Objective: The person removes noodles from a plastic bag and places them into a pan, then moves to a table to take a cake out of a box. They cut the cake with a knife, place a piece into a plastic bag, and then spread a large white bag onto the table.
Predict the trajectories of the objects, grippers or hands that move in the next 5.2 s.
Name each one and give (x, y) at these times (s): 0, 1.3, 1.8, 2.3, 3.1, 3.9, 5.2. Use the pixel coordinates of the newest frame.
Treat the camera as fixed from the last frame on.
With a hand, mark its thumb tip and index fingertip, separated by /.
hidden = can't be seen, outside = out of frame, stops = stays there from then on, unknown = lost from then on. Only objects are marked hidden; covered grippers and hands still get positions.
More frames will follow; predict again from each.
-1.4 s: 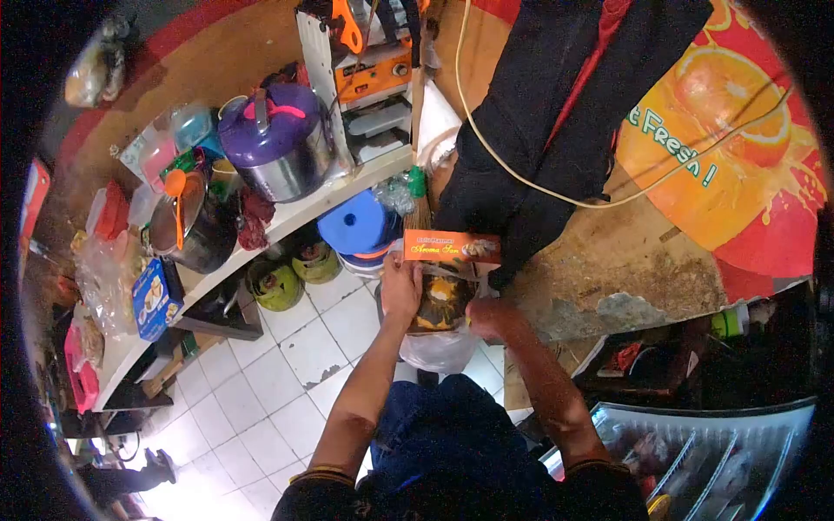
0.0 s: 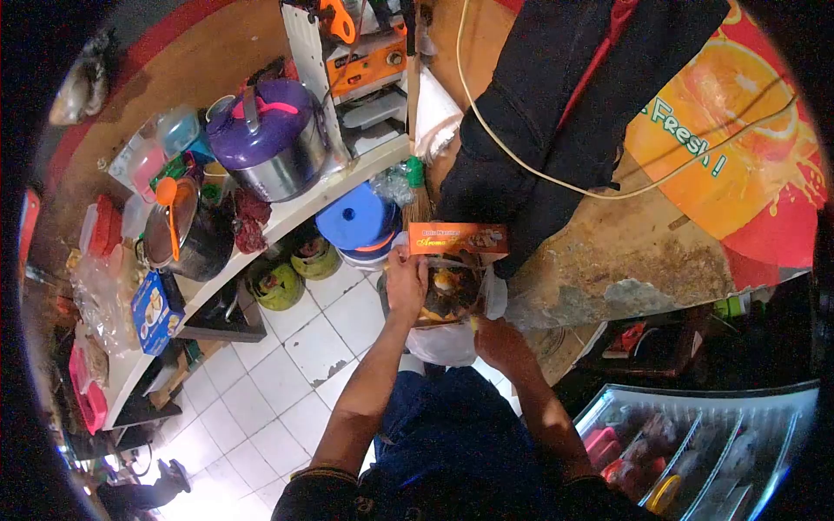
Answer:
knife with yellow-green handle: (469, 310) (462, 311) (512, 323) (342, 251) (224, 196) (241, 214) (241, 214)
left hand: (424, 260)/(419, 253) (423, 260)/(419, 250) (427, 270)/(421, 262) (425, 286)/(415, 269) unknown
right hand: (480, 333)/(480, 320) (475, 325)/(478, 317) (572, 338)/(556, 320) (406, 277)/(388, 255) (235, 237)/(229, 214) (424, 302)/(418, 301) (461, 304)/(461, 300)

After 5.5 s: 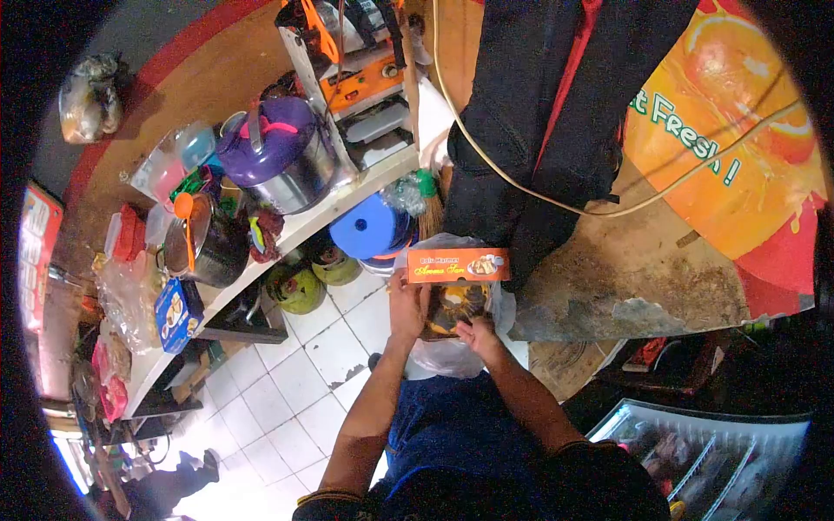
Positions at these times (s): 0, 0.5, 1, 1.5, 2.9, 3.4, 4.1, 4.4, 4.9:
yellow marble cake slice: hidden hidden hidden hidden (467, 306) (465, 303) (463, 307) (486, 319) (503, 329)
right hand: (472, 314)/(469, 309) (469, 317)/(468, 310) (463, 323)/(469, 312) (471, 312)/(470, 310) (460, 309)/(471, 301) (458, 305)/(470, 299) (473, 311)/(473, 305) (495, 321)/(495, 316) (518, 330)/(512, 325)

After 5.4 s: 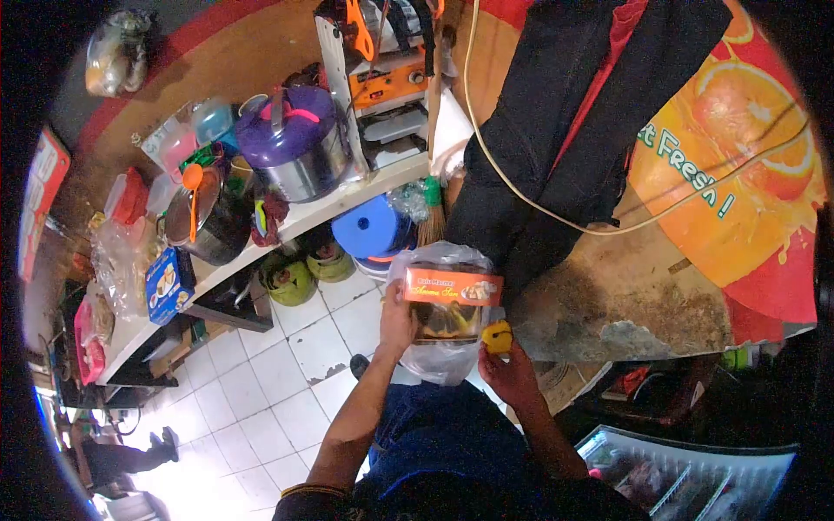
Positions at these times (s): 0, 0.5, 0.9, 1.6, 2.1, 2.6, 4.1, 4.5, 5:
orange cake box: (451, 301) (441, 302) (446, 307) (446, 307) (447, 307) (435, 291) stops
yellow marble cake slice: (496, 337) (496, 305) (522, 304) (554, 337) (548, 340) (514, 323) (378, 271) (336, 254) (329, 299)
left hand: (410, 307)/(415, 283) (410, 331)/(413, 312) (419, 366)/(413, 351) (486, 377)/(501, 360) (447, 361)/(444, 336) (388, 338)/(384, 333) (217, 341)/(227, 340) (174, 294)/(163, 287) (157, 309)/(158, 301)
right hand: (513, 339)/(494, 339) (519, 313)/(490, 308) (550, 310)/(523, 300) (576, 349)/(556, 338) (569, 350)/(552, 339) (536, 329)/(518, 327) (394, 266)/(379, 263) (356, 251)/(341, 253) (355, 274)/(343, 276)

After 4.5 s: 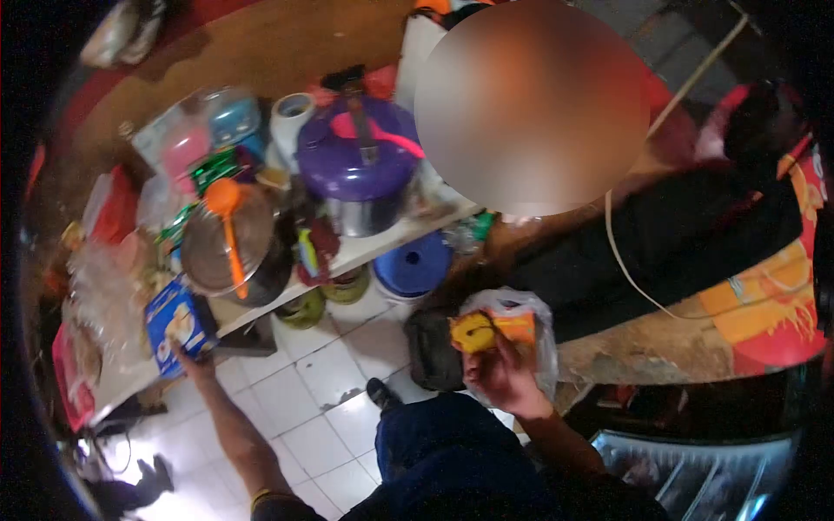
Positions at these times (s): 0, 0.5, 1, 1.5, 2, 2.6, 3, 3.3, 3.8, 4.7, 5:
yellow marble cake slice: (473, 332) (504, 389) (576, 395) (630, 395) (667, 393) (649, 387) (652, 390) (651, 386) (646, 379) (636, 377) (639, 375)
blue cake box: (179, 326) (177, 344) (308, 421) (548, 369) (507, 347) (511, 344) (515, 350) (498, 375) (452, 406) (443, 415) (453, 410)
left hand: (194, 344)/(178, 335) (178, 368)/(174, 354) (303, 460)/(307, 435) (534, 388)/(528, 378) (506, 370)/(495, 366) (518, 375)/(499, 377) (518, 378)/(504, 374) (502, 416)/(491, 399) (461, 454)/(450, 432) (449, 462)/(441, 442) (465, 455)/(448, 432)
right hand: (505, 334)/(473, 328) (539, 368)/(505, 363) unknown

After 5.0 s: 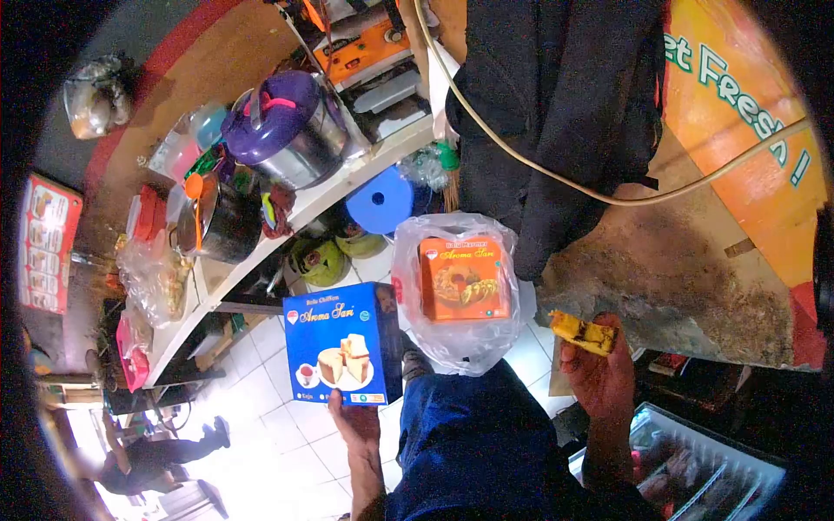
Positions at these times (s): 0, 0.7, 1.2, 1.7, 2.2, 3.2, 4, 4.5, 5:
yellow marble cake slice: (582, 332) (594, 337) (586, 326) (575, 323) (555, 321) (407, 364) hidden hidden outside
blue cake box: (340, 344) (363, 318) (453, 271) (465, 287) stops
left hand: (333, 393)/(343, 369) (360, 365)/(355, 349) (453, 312)/(430, 304) (473, 334)/(469, 334) (491, 373)/(505, 357) (388, 415)/(379, 405) (393, 484)/(389, 480) (396, 506)/(395, 502) (392, 505)/(391, 504)
right hand: (616, 345)/(595, 317) (626, 352)/(605, 324) (614, 341)/(595, 316) (605, 334)/(585, 312) (591, 332)/(569, 312) (437, 374)/(420, 345) unknown

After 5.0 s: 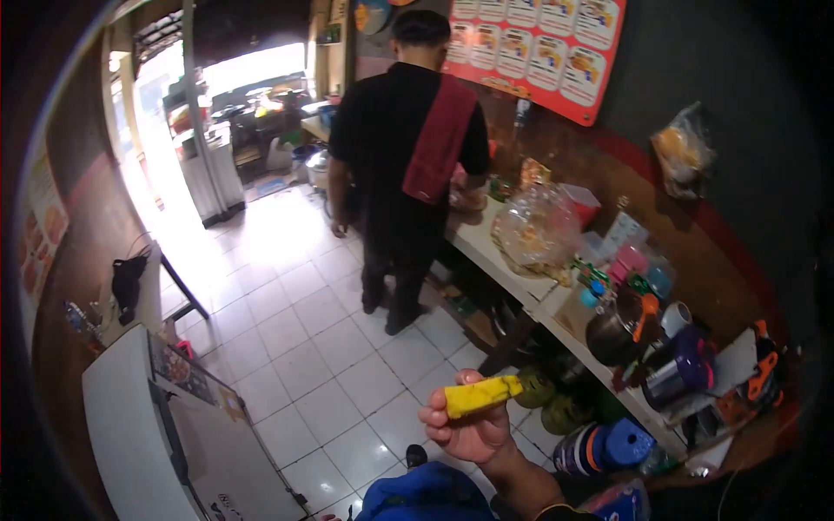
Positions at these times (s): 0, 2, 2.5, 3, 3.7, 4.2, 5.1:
yellow marble cake slice: (480, 395) hidden hidden (576, 437) outside outside outside

